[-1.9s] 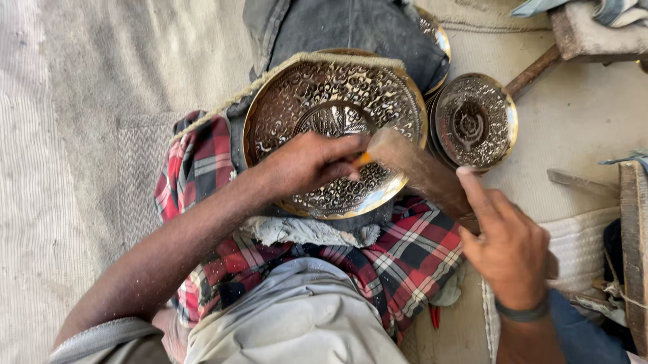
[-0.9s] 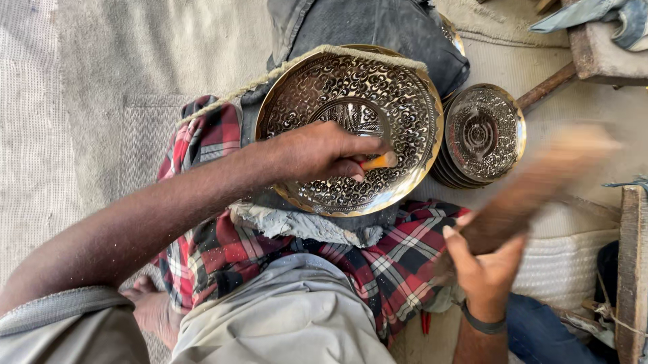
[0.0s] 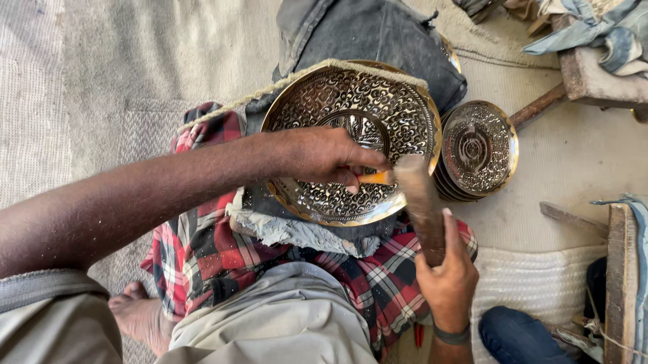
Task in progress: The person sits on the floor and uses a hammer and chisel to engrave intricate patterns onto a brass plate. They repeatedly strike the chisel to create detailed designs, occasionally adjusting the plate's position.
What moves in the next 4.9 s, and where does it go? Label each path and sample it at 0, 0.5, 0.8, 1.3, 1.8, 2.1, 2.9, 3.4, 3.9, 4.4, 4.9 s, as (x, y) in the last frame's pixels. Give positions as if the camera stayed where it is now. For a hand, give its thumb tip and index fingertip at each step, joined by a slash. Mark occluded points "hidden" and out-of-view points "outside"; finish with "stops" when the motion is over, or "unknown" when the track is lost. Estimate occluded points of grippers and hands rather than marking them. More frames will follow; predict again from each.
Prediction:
large engraved brass plate: (351, 143) (351, 143) (351, 143) (351, 143) (356, 151) (369, 148) (364, 150) stops
orange-handled chisel: (373, 179) (373, 180) (369, 182) (370, 184) (372, 130) (348, 163) (391, 178) (386, 180) (386, 183) (385, 185) (382, 187)
wooden mallet stick: (425, 214) (446, 223) (413, 221) (454, 233) (457, 178) (500, 127) (551, 242) (449, 225) (457, 224) (516, 238) (517, 253)
left hand: (361, 191)/(392, 170) (358, 195)/(394, 175) (358, 193)/(393, 178) (354, 194)/(389, 182) (359, 144)/(381, 114) (350, 184)/(357, 143) (378, 192)/(405, 162) (376, 196)/(402, 170) (372, 200)/(401, 176) (371, 199)/(399, 178) (366, 202)/(396, 180)
right hand: (422, 255)/(447, 222) (417, 252)/(451, 222) (410, 259)/(438, 230) (409, 255)/(448, 235) (401, 208)/(448, 183) (442, 172)/(483, 145) (458, 249)/(484, 236) (445, 259)/(474, 230) (438, 261)/(469, 232) (436, 259)/(457, 238) (431, 261)/(462, 238)

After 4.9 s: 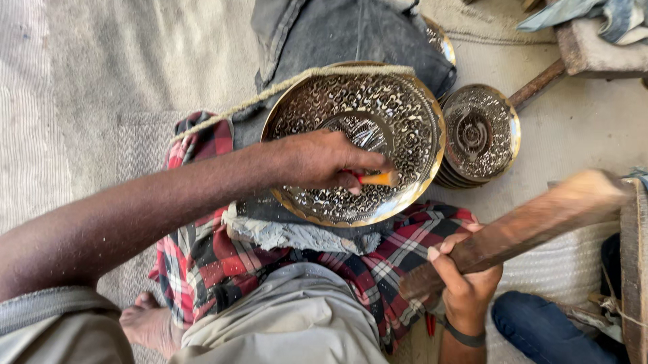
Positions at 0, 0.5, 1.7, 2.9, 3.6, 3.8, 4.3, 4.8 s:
large engraved brass plate: (353, 144) (353, 144) (353, 144) (349, 146) (338, 136) (337, 139) (346, 145) (338, 138)
orange-handled chisel: (376, 179) (367, 186) (369, 183) (328, 159) (263, 79) (261, 48) (338, 27) (353, 161)
wooden mallet stick: (516, 233) (468, 235) (476, 248) (498, 112) (440, 108) (468, 85) (470, 73) (447, 187)
pale twisted rope: (291, 81) (291, 81) (291, 81) (291, 81) (285, 69) (283, 66) (355, 60) (304, 93)
left hand: (361, 196)/(389, 171) (356, 199)/(388, 177) (349, 195)/(387, 181) (326, 171)/(331, 142) (262, 109)/(272, 82) (252, 74)/(260, 48) (334, 63)/(345, 14) (349, 187)/(365, 145)
right hand: (432, 248)/(461, 222) (415, 257)/(441, 233) (408, 255)/(425, 243) (425, 154)/(451, 140) (423, 156)/(423, 110) (434, 135)/(437, 94) (429, 117)/(446, 76) (406, 212)/(431, 186)

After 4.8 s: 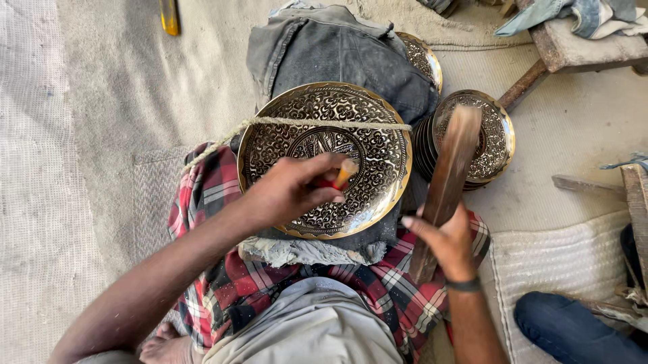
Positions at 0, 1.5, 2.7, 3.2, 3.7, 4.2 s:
orange-handled chisel: (342, 177) (353, 176) (342, 189) (343, 186) (346, 183) (342, 190)
wooden mallet stick: (446, 192) (447, 192) (413, 209) (401, 211) (477, 213) (462, 225)
left hand: (342, 202)/(351, 161) (344, 196)/(361, 166) (338, 206)/(364, 176) (338, 202)/(352, 182) (333, 204)/(359, 179) (331, 207)/(360, 184)
right hand: (408, 220)/(430, 193) (452, 225)/(466, 200) (421, 243)/(436, 211) (421, 246)/(436, 213) (418, 242)/(441, 224) (411, 245)/(432, 223)

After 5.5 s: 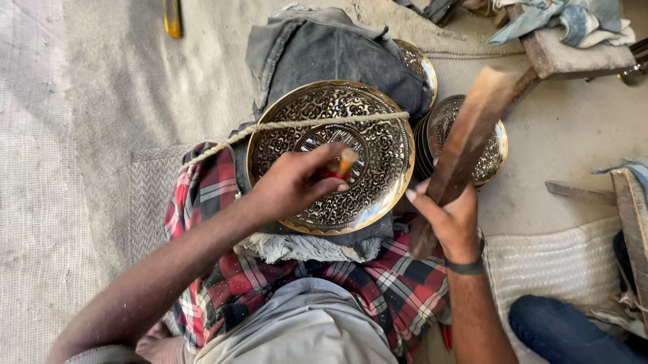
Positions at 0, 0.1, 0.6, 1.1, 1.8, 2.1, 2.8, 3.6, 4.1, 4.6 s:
orange-handled chisel: (343, 167) (353, 173) (349, 180) (350, 181) (351, 184) (349, 187) (352, 186) (349, 189) (348, 192) (342, 193)
wooden mallet stick: (460, 160) (447, 172) (434, 199) (468, 189) (415, 200) (425, 203) (479, 225) (479, 233) (452, 232) (420, 226)
left hand: (342, 190)/(348, 148) (350, 193)/(362, 157) (351, 196)/(358, 171) (347, 194)/(363, 163) (344, 200)/(364, 172) (342, 202)/(364, 175) (341, 204)/(364, 178) (336, 205)/(366, 184) (332, 204)/(363, 185) (328, 207)/(363, 186)
right hand: (413, 193)/(435, 165) (421, 209)/(444, 184) (450, 221)/(464, 183) (439, 231)/(458, 195) (430, 235)/(444, 209) (423, 242)/(436, 218) (418, 249)/(434, 227) (411, 255)/(438, 230) (403, 255)/(426, 228) (396, 256)/(416, 228)

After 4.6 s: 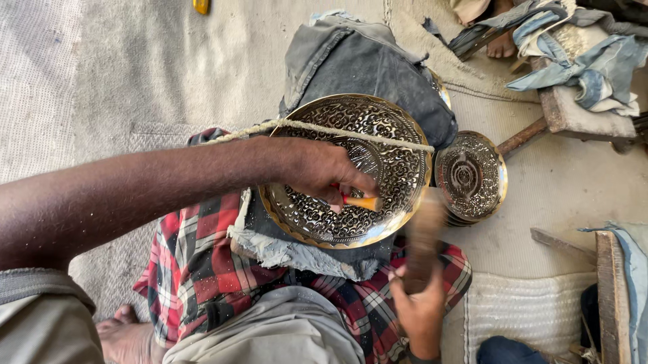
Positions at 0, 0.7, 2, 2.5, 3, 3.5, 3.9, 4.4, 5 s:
orange-handled chisel: (360, 202) (328, 184) (368, 189) (367, 191) (366, 197) (362, 199) stops
wooden mallet stick: (422, 248) (480, 134) (492, 227) (483, 227) (449, 228) (411, 232) (489, 255) (450, 248) (465, 255)
left hand: (343, 213)/(383, 200) (335, 201)/(337, 183) (359, 203)/(381, 175) (358, 206)/(380, 182) (359, 212)/(388, 186) (353, 213)/(383, 187) (353, 209)/(380, 193) (351, 208)/(383, 195) (345, 209)/(379, 195)
right hand: (392, 273)/(418, 250) (421, 175)/(446, 161) (438, 250)/(463, 222) (436, 254)/(462, 228) (425, 262)/(450, 234) (417, 266)/(432, 245) (417, 267)/(444, 246) (405, 266)/(433, 245) (403, 266)/(428, 247)

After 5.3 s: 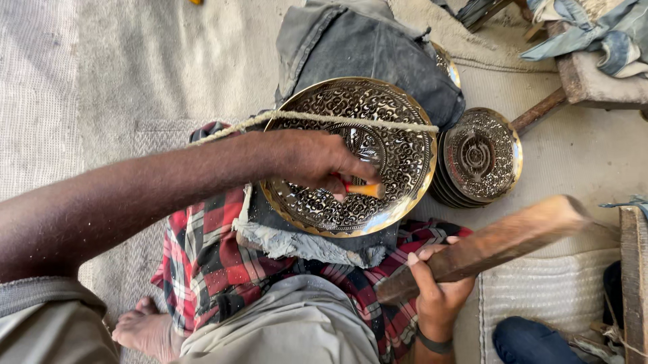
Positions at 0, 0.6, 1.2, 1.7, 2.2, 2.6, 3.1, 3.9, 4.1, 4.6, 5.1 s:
large engraved brass plate: (348, 157) (351, 154) (361, 155) (349, 158) stops
orange-handled chisel: (364, 189) (355, 156) (343, 149) (373, 181) (368, 182) (370, 186) (372, 185) (370, 189) (364, 196) stops
wooden mallet stick: (482, 249) (441, 183) (498, 154) (486, 208) (499, 213) (428, 207) (474, 217) (514, 239) (458, 236) (415, 230) (440, 240)
left hand: (348, 202)/(380, 191) (340, 167)/(358, 144) (344, 175)/(347, 138) (362, 196)/(382, 166) (362, 198)/(381, 167) (360, 201)/(380, 177) (358, 203)/(382, 178) (356, 204)/(380, 184) (356, 207)/(385, 190) (349, 208)/(383, 191) (346, 208)/(379, 192)
right hand: (411, 259)/(440, 241) (393, 218)/(420, 203) (431, 190)/(460, 157) (440, 232)/(467, 206) (445, 239)/(462, 218) (444, 246)/(463, 215) (439, 246)/(465, 221) (430, 258)/(451, 237) (419, 258)/(441, 232) (410, 261)/(432, 237) (406, 261)/(437, 243)

